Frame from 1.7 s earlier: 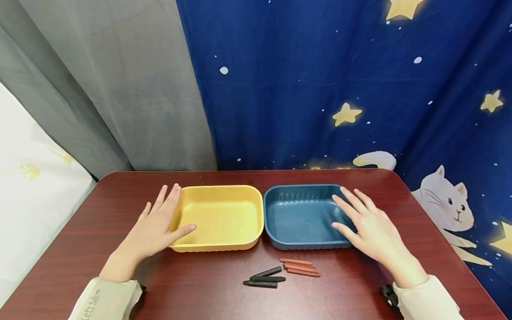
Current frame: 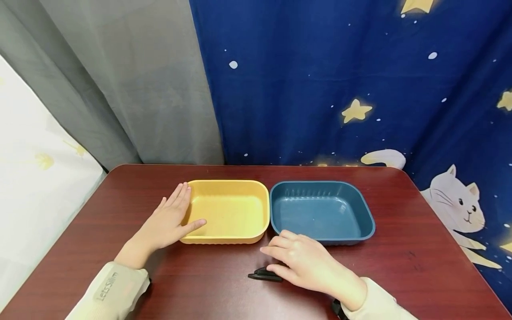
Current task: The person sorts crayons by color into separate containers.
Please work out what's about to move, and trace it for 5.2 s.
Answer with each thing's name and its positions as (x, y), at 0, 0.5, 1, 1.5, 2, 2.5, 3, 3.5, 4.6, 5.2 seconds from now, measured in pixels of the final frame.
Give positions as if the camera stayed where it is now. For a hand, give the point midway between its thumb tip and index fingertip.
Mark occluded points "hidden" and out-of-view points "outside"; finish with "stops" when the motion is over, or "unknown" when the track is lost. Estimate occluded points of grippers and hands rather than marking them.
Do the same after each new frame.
black crayon: (266, 274) (266, 274) (261, 274) (260, 275) (259, 266) (247, 262) (232, 240) (226, 227) hidden hidden
right hand: (260, 260) (259, 276) (263, 276) (264, 275) (257, 269) (240, 263) (226, 241) (220, 228) (221, 229) (238, 230)

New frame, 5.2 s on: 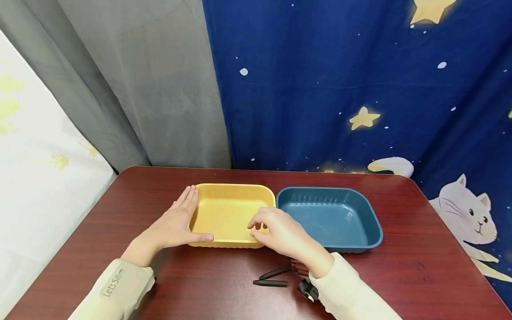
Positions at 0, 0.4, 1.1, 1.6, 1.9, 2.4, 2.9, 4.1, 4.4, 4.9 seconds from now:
black crayon: (275, 272) (275, 272) (275, 272) (265, 275) (264, 275) (260, 269) (254, 253) (234, 230) (233, 234) (240, 238)
right hand: (245, 233) (257, 252) (262, 276) (265, 278) (263, 278) (258, 273) (248, 256) (229, 234) stops

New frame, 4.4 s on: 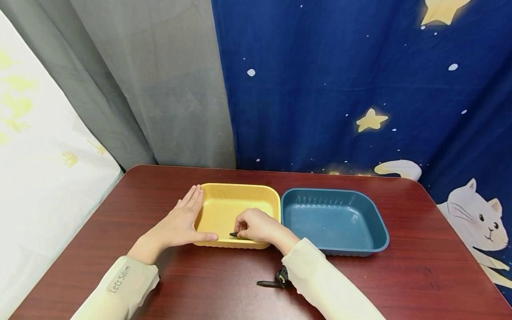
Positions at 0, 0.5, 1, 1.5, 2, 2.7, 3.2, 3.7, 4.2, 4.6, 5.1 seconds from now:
black crayon: (272, 284) (272, 284) (272, 284) (272, 284) (272, 284) (267, 284) (265, 285) (259, 280) (252, 271) (250, 262) (245, 240)
right hand: (233, 236) (235, 236) (241, 235) (255, 247) (261, 276) (266, 290) (266, 287) (259, 283) (252, 275) (249, 264) (244, 244)

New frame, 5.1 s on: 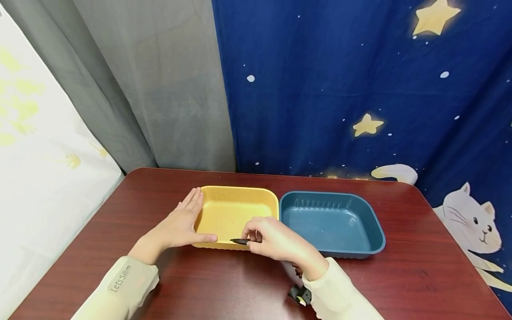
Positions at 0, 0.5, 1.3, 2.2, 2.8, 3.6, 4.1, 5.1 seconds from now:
black crayon: (243, 241) (237, 228) (236, 236) (241, 236) stops
right hand: (242, 245) (234, 230) (234, 237) (274, 228) (342, 218) (352, 224) (352, 224) unknown

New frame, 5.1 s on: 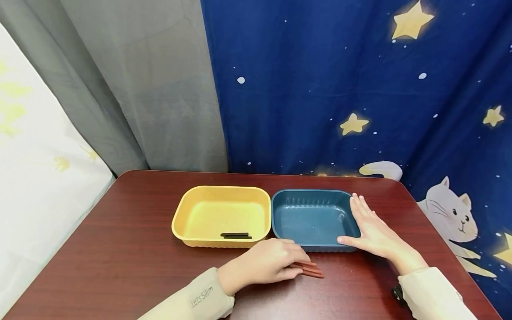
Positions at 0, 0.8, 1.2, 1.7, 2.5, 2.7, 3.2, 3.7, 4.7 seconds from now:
red-brown crayon: (309, 269) (315, 274) (315, 274) (316, 265) (309, 227) (311, 225) (314, 228) (310, 232) (307, 234)
left hand: (302, 269) (303, 280) (302, 279) (306, 268) (303, 229) (305, 228) (306, 230) (302, 233) (299, 238)

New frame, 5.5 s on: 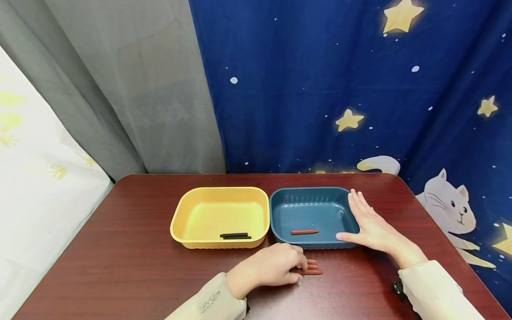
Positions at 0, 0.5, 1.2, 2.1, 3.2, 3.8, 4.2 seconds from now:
red-brown crayon: (310, 272) (309, 272) (311, 280) (308, 285) (306, 247) (304, 222) (307, 219)
left hand: (299, 276) (300, 280) (300, 283) (291, 283) (292, 249) (293, 224) (296, 221)

